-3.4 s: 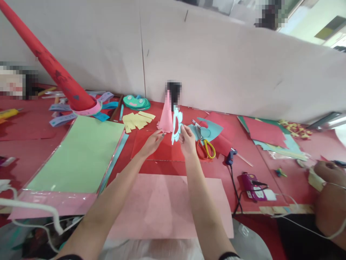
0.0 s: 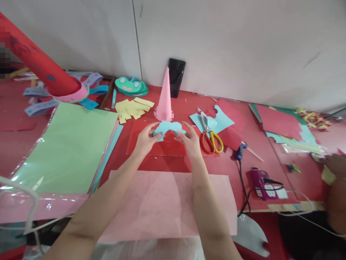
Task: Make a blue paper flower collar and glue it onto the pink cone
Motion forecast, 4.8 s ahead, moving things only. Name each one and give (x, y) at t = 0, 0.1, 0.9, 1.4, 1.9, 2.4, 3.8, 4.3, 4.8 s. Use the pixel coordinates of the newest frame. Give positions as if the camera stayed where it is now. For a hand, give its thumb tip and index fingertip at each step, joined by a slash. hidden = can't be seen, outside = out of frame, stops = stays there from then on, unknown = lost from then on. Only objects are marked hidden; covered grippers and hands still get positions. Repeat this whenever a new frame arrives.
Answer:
blue paper flower collar: (169, 129) (169, 129) (171, 125) (170, 128) (168, 126) (167, 131) (171, 139) (174, 136) (175, 135)
left hand: (163, 133)/(160, 123) (163, 132)/(160, 123) (161, 130)/(159, 130) (163, 130)/(162, 129) (160, 128)/(159, 130) (157, 125)/(162, 125) (172, 142)/(170, 143) (173, 149)/(173, 146) (173, 147)/(172, 145)
right hand: (178, 129)/(182, 121) (178, 130)/(180, 123) (180, 132)/(183, 122) (177, 131)/(176, 129) (175, 133)/(176, 131) (177, 134)/(172, 131) (182, 129)/(181, 136) (190, 127)/(186, 133) (193, 127)/(188, 132)

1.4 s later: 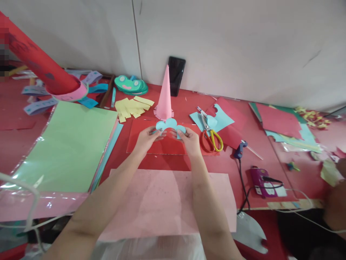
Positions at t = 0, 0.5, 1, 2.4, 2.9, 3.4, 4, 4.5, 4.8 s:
blue paper flower collar: (170, 126) (168, 125) (167, 130) (171, 137) (174, 134) (174, 134) (175, 134) (165, 131) (164, 129)
left hand: (163, 129)/(162, 128) (160, 127)/(159, 128) (157, 124)/(162, 124) (172, 140)/(170, 142) (173, 147)/(173, 144) (173, 146)/(172, 144) (171, 137)/(169, 137) (160, 131)/(155, 136) (159, 130)/(158, 134)
right hand: (177, 129)/(176, 128) (175, 131)/(176, 130) (177, 133)/(172, 129) (182, 127)/(181, 135) (190, 125)/(186, 131) (193, 126)/(188, 131) (192, 124)/(187, 130) (207, 139)/(210, 134) (207, 142)/(214, 135)

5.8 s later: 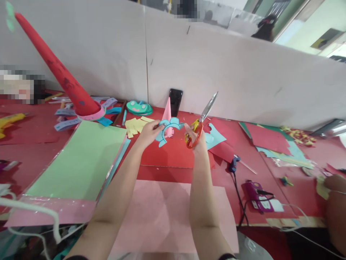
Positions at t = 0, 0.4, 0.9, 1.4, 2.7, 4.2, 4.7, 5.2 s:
blue paper flower collar: (170, 129) (172, 124) (174, 118) (175, 117) (168, 113) (173, 135) (178, 135) (174, 124)
scissors with red and yellow handles: (200, 124) (203, 124) (208, 126) (208, 126) (193, 132) (195, 139) (194, 144) (200, 143)
left hand: (165, 125)/(163, 130) (165, 116)/(169, 121) (170, 125)/(168, 125) (170, 124)/(164, 126) (165, 121)/(162, 122) (171, 133)/(170, 133) (178, 123)/(178, 134) (173, 126)/(174, 127)
right hand: (185, 124)/(193, 130) (185, 124)/(194, 128) (190, 122)/(198, 128) (190, 122)/(198, 128) (186, 131)/(188, 138) (182, 140)/(188, 143) (186, 141)/(189, 143) unknown

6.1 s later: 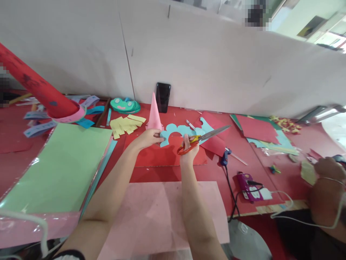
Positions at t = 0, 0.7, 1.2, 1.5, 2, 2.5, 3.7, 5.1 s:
blue paper flower collar: (176, 132) (152, 107) (152, 108) (156, 110) (158, 110) (159, 109) (160, 108) (156, 110)
scissors with red and yellow handles: (199, 139) (160, 142) (156, 148) (160, 145) stops
left hand: (166, 140)/(163, 139) (146, 116)/(144, 119) (148, 115)/(147, 120) (153, 117)/(151, 122) stops
right hand: (187, 134)/(191, 141) (153, 144)/(157, 152) (148, 147)/(152, 157) (152, 145)/(155, 155) stops

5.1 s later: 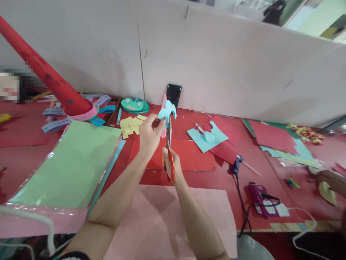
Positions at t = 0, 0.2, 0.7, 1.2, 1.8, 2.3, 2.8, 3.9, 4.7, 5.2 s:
blue paper flower collar: (168, 111) (167, 111) (166, 111) (172, 121) (177, 132) (181, 132) (174, 138) (186, 136) stops
scissors with red and yellow handles: (169, 148) (169, 148) (170, 147) (194, 142) (206, 142) (207, 144) hidden (209, 146) stops
left hand: (164, 119)/(163, 123) (164, 119)/(163, 124) (164, 118)/(162, 122) (163, 124)/(161, 126) (168, 127)/(167, 131) (164, 127)/(163, 128) (176, 131)/(173, 141) (178, 145)/(173, 146) (178, 140)/(177, 142) (177, 139)/(175, 141)
right hand: (162, 147)/(166, 159) (162, 148)/(166, 159) (164, 147)/(167, 158) (188, 138)/(183, 146) (189, 138)/(194, 142) (189, 139)/(195, 143) unknown

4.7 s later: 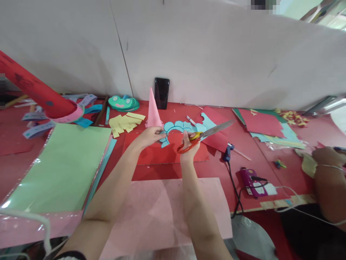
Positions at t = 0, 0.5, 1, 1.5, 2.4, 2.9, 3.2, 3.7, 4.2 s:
blue paper flower collar: (175, 129) (176, 128) (156, 110) (142, 101) (152, 107) stops
scissors with red and yellow handles: (200, 137) (201, 138) (170, 138) (155, 144) (158, 144) stops
left hand: (168, 135)/(167, 136) (167, 134)/(165, 136) (148, 119)/(145, 124) (136, 111)/(135, 117) (145, 116)/(145, 120) stops
right hand: (186, 130)/(191, 137) (187, 130)/(191, 137) (162, 137)/(164, 146) (149, 145)/(154, 153) (151, 144)/(157, 153) stops

